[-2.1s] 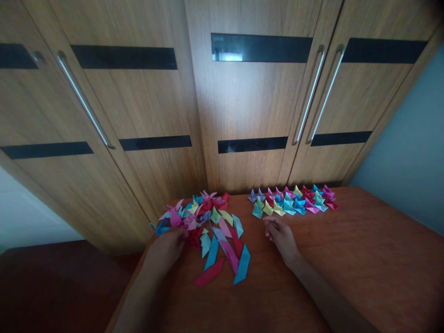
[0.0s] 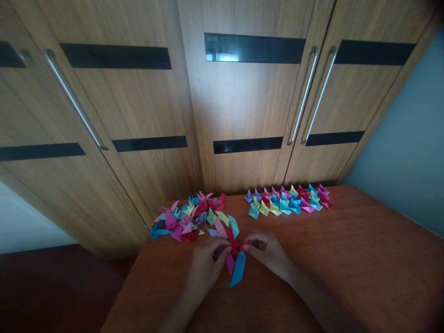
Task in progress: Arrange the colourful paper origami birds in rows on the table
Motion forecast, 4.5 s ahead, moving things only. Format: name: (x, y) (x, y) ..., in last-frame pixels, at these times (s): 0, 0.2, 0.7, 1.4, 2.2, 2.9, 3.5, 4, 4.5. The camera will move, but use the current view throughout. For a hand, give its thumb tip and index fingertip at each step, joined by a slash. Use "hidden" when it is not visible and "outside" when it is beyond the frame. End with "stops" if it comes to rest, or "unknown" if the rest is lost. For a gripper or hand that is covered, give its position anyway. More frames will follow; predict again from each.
red origami bird: (237, 247) (245, 238) (294, 217) (334, 201) stops
light teal origami bird: (215, 249) (215, 249) (215, 249) (215, 249) (215, 249) (215, 249) (216, 249) (218, 237) (247, 249)
left hand: (229, 249)/(233, 251) (230, 248)/(234, 247) (232, 249)/(236, 251) (231, 247)/(235, 250) (230, 248)/(235, 250) (206, 236)/(210, 230) (211, 252)/(217, 249) (211, 242)/(217, 237) (239, 253)/(242, 248)
right hand: (244, 246)/(243, 249) (254, 235)/(254, 238) unknown

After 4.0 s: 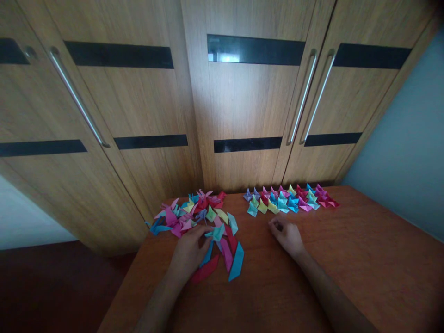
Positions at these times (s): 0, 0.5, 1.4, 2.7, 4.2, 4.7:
light teal origami bird: (217, 233) (245, 244) (251, 244) (334, 207) stops
left hand: (211, 238)/(216, 233) (237, 248)/(241, 244) (239, 246)/(241, 240) (233, 244)/(235, 234) (186, 234)/(188, 231) (192, 233)/(197, 227)
right hand: (270, 223)/(271, 228) (253, 245)/(250, 242) (258, 241)/(259, 246) (336, 214)/(341, 214) (263, 225)/(261, 230) (262, 227)/(261, 232)

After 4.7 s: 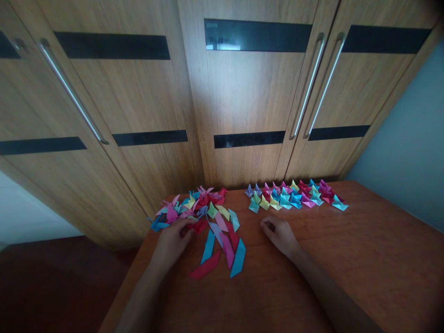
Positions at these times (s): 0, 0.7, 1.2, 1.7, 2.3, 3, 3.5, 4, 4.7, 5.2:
red origami bird: (201, 226) (245, 245) (277, 209) (334, 210) (328, 206) stops
pink origami bird: (188, 225) (188, 225) (188, 225) (188, 225) (188, 225) (188, 225) (188, 225) (188, 225) (189, 224) (224, 232)
left hand: (193, 230)/(198, 224) (237, 248)/(243, 244) (234, 246)/(241, 236) (235, 249)/(244, 243) (235, 249)/(244, 245) (236, 249)/(244, 246) (233, 248)/(242, 243) (190, 225)/(192, 217) (192, 226)/(192, 226) (218, 237)/(224, 232)
right hand: (264, 224)/(263, 228) (252, 247)/(249, 246) (287, 214)/(285, 214) (334, 213)/(341, 215) (330, 210)/(335, 209) (332, 211)/(336, 210) (336, 208)/(341, 211) (265, 221)/(267, 226) (266, 221)/(268, 227) (265, 223)/(267, 231)

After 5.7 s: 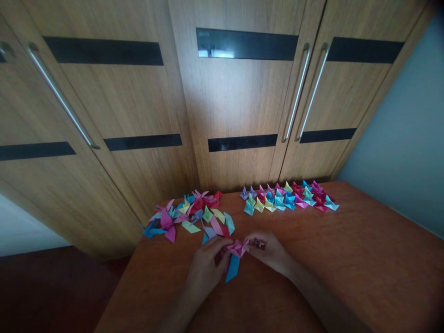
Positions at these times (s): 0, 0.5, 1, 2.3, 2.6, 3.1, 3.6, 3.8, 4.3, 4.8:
pink origami bird: (239, 248) (237, 250) (281, 204) (311, 208) (311, 209) (310, 208) (307, 208) (313, 210) stops
left hand: (229, 252)/(236, 245) (230, 251)/(235, 253) (226, 249)/(232, 242) (223, 251)/(232, 248) (224, 251)/(232, 248) (225, 252)/(232, 250) (221, 248)/(229, 246) (204, 236)/(208, 230) (199, 201)/(196, 192) (203, 215)/(204, 206)
right hand: (244, 247)/(243, 248) (242, 249)/(242, 253) (290, 211)/(288, 211) (314, 212)/(318, 213) (314, 213)/(319, 213) (313, 211)/(318, 212) (313, 210)/(319, 211) (299, 211)/(304, 209) (274, 220)/(274, 222) (275, 219)/(274, 222)

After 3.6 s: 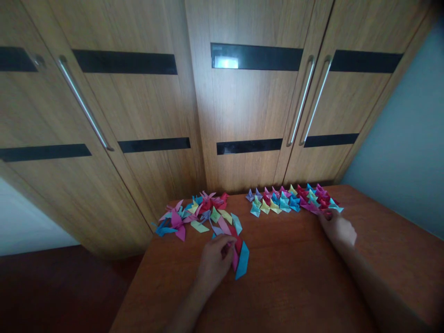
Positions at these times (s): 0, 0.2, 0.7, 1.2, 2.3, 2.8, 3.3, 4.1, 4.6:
red origami bird: (216, 203) (216, 203) (216, 203) (216, 203) hidden (246, 217) (279, 268) (274, 260) (262, 241)
left hand: (231, 245)/(238, 244) (214, 234)/(218, 228) (209, 201)/(205, 193) (212, 215)/(212, 206) (230, 206)/(232, 210) (244, 216)/(244, 218) (259, 255)/(271, 246) (267, 266)/(274, 259) (252, 245)/(257, 245)
right hand: (317, 212)/(324, 213) (305, 212)/(309, 210) (280, 221)/(280, 223) (281, 220)/(280, 223) (281, 220)/(280, 223) (280, 222)/(279, 225) (272, 233)/(268, 235) (277, 228)/(273, 233) (270, 241)/(268, 241)

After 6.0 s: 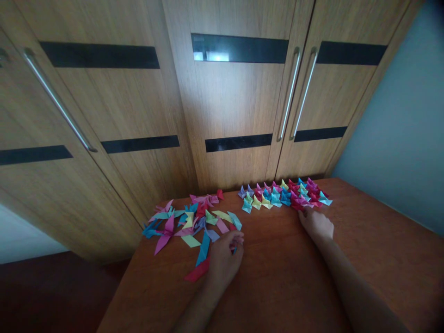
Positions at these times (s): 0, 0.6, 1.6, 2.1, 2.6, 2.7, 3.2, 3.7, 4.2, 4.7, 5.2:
red origami bird: (220, 194) (220, 194) (232, 213) (241, 228) (245, 243) (246, 244) (269, 211) (290, 209) stops
left hand: (239, 242)/(244, 236) (223, 206)/(226, 200) (232, 197)/(231, 194) (237, 225)/(240, 221) (241, 244)/(240, 241) (242, 245)/(242, 241) (234, 242)/(233, 231) (233, 241)/(235, 235) (226, 241)/(229, 235) (197, 234)/(199, 227) (199, 271)/(203, 260)
right hand: (299, 211)/(303, 213) (270, 220)/(269, 222) (267, 224)/(267, 228) (264, 226)/(263, 232) (252, 244)/(250, 244) (251, 244)/(250, 247) (277, 218)/(277, 221) (292, 215)/(296, 218) (290, 214)/(293, 216) (292, 214)/(297, 217) (269, 228)/(275, 234)

